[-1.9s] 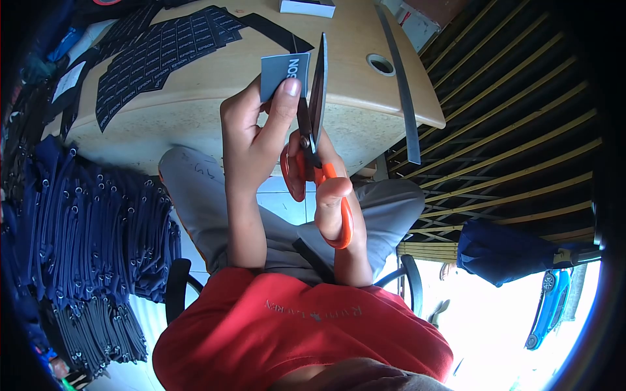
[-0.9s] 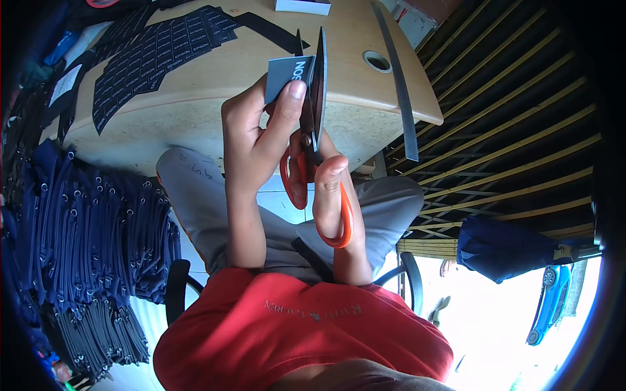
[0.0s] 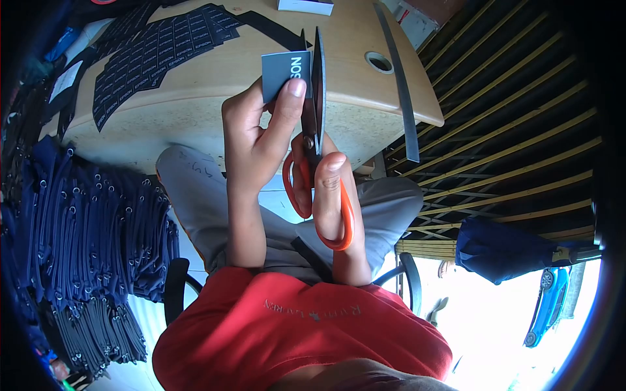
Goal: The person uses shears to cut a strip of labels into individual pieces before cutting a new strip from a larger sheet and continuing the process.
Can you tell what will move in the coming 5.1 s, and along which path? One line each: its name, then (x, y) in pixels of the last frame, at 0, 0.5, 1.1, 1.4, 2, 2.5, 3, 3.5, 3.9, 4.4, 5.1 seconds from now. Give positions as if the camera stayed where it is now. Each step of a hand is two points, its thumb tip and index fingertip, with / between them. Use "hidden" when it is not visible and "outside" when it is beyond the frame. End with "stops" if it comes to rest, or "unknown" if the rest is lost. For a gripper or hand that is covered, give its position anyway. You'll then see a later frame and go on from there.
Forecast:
orange-handled shears: (312, 147) (314, 149) (315, 148) (348, 144) (383, 136) (400, 139) (371, 137) (335, 151) (338, 151) (332, 151) (325, 149)
single black Epson label: (286, 75) (286, 76) (288, 78) (289, 86) (354, 122) (357, 127) (324, 100) (299, 87) (312, 98) (304, 92) (297, 89)
left hand: (298, 85)/(299, 99) (297, 85)/(301, 99) (299, 86)/(303, 101) (297, 97)/(298, 115) (343, 122)/(331, 129) (344, 122)/(334, 124) (334, 90)/(333, 110) (306, 80)/(313, 97) (323, 90)/(319, 102) (313, 81)/(316, 99) (306, 81)/(307, 91)
right hand: (342, 150)/(299, 163) (339, 151)/(297, 167) (335, 146)/(299, 170) (371, 144)/(326, 163) (354, 140)/(356, 149) (374, 140)/(372, 139) (392, 158)/(347, 147) (352, 175)/(314, 152) (354, 165)/(317, 145) (350, 168)/(311, 150) (337, 170)/(310, 151)

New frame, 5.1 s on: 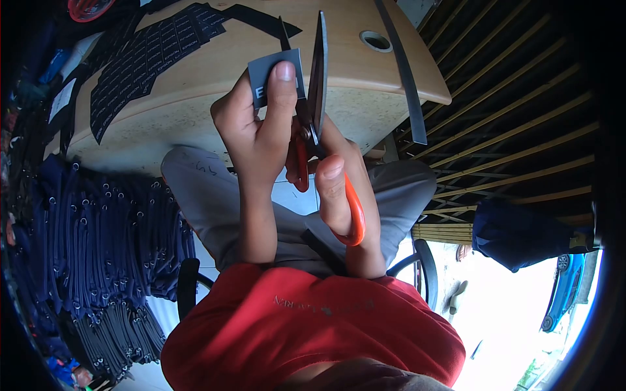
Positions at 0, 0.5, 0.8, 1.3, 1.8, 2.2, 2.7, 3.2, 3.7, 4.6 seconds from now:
right hand: (320, 165)/(301, 142) (316, 149)/(300, 148) (316, 144)/(300, 150) (318, 138)/(300, 151) (330, 136)/(300, 155) (331, 136)/(300, 155) (326, 136)/(298, 157) (330, 137)/(300, 156) (322, 173)/(301, 153) (312, 132)/(298, 152)

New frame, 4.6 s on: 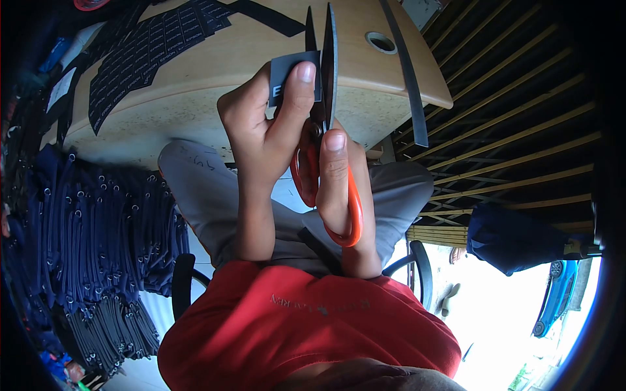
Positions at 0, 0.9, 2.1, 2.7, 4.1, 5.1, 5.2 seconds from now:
orange-handled shears: (320, 132) (318, 131) (356, 136) (478, 149) (454, 138) (414, 131) (413, 132)
single black Epson label: (294, 78) (290, 79) (281, 73) outside hidden hidden hidden
strip of black Epson labels: (267, 16) (267, 16) (267, 16) (267, 16) (294, 21) (353, 131) (353, 132)
left hand: (304, 69)/(303, 75) (299, 64)/(302, 84) (290, 61)/(300, 75) outside outside/(283, 4) (386, 112)/(369, 106) (392, 130)/(382, 118)
right hand: (321, 130)/(304, 149) (320, 129)/(303, 153) (375, 132)/(329, 151) (499, 164)/(456, 138) (462, 138)/(422, 131) (385, 137)/(381, 142) (389, 136)/(382, 139)

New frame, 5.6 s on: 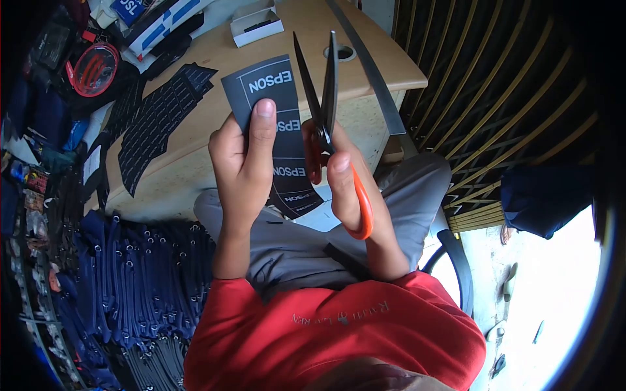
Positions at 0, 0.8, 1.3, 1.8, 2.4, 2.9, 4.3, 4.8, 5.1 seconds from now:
orange-handled shears: (326, 142) (314, 148) (318, 147) (319, 140) (318, 153) (317, 153) (316, 156) (313, 158) (307, 153)
strip of black Epson labels: (275, 132) (289, 139) (293, 139) (295, 137) (291, 138) stops
left hand: (264, 104)/(277, 116) (275, 116)/(277, 118) (280, 117)/(281, 117) (282, 115)/(283, 117) (279, 117)/(280, 115) stops
right hand: (330, 151)/(309, 144) (300, 155)/(306, 158) (309, 147)/(308, 155) (312, 139)/(308, 155) (317, 163)/(302, 150) (320, 167)/(301, 149) (317, 169)/(300, 155) (317, 175)/(301, 151) (318, 136)/(303, 151)

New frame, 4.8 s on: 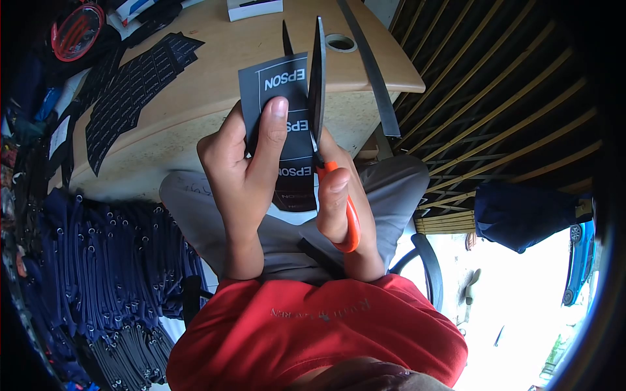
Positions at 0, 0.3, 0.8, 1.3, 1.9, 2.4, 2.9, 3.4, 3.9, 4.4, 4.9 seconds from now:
orange-handled shears: (320, 153) (321, 148) (339, 135) (277, 144) (358, 106) (341, 106) (329, 108) (276, 134) (244, 157) (264, 146) (266, 148)
strip of black Epson labels: (282, 129) (285, 129) (257, 122) (192, 130) (279, 96) (264, 108) (258, 101) (178, 95) (181, 104) (218, 98) (220, 99)
left hand: (279, 104)/(278, 103) (282, 103)/(280, 102) (239, 94)/(250, 86) (138, 110)/(155, 93) (283, 89)/(286, 91) (268, 99)/(272, 95) (264, 110)/(272, 110) (178, 97)/(197, 113) (197, 99)/(209, 99) (230, 103)/(242, 102) (234, 106)/(245, 108)
right hand: (334, 177)/(299, 142) (352, 133)/(308, 143) (320, 142)/(310, 135) (255, 168)/(259, 162) (333, 103)/(330, 113) (313, 109)/(309, 123) (300, 121)/(298, 130) (257, 153)/(266, 137) (230, 172)/(241, 167) (252, 157)/(259, 164) (252, 161)/(265, 167)

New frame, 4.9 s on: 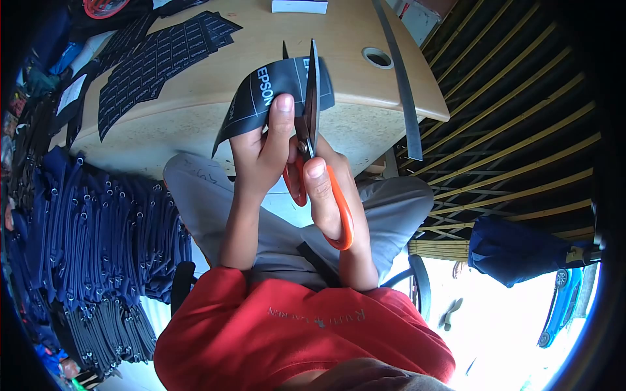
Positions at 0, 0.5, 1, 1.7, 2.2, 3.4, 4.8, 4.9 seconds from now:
orange-handled shears: (308, 150) (304, 155) (304, 155) (304, 155) (303, 155) (302, 155) (274, 157) (270, 158)
strip of black Epson labels: (268, 89) (260, 89) (265, 90) (259, 92) (258, 93) (252, 96) (215, 113) (213, 113)
left hand: (284, 100)/(291, 104) (278, 99)/(287, 100) (284, 100)/(289, 106) (278, 98)/(287, 101) (283, 102)/(288, 96) (281, 104)/(284, 97) (185, 101)/(227, 42) (180, 101)/(222, 46)
right hand: (298, 161)/(299, 168) (301, 182)/(295, 168) (304, 164)/(294, 170) (302, 160)/(293, 171) (300, 158)/(291, 170) (298, 153)/(291, 173) (265, 162)/(270, 188) (261, 165)/(267, 188)

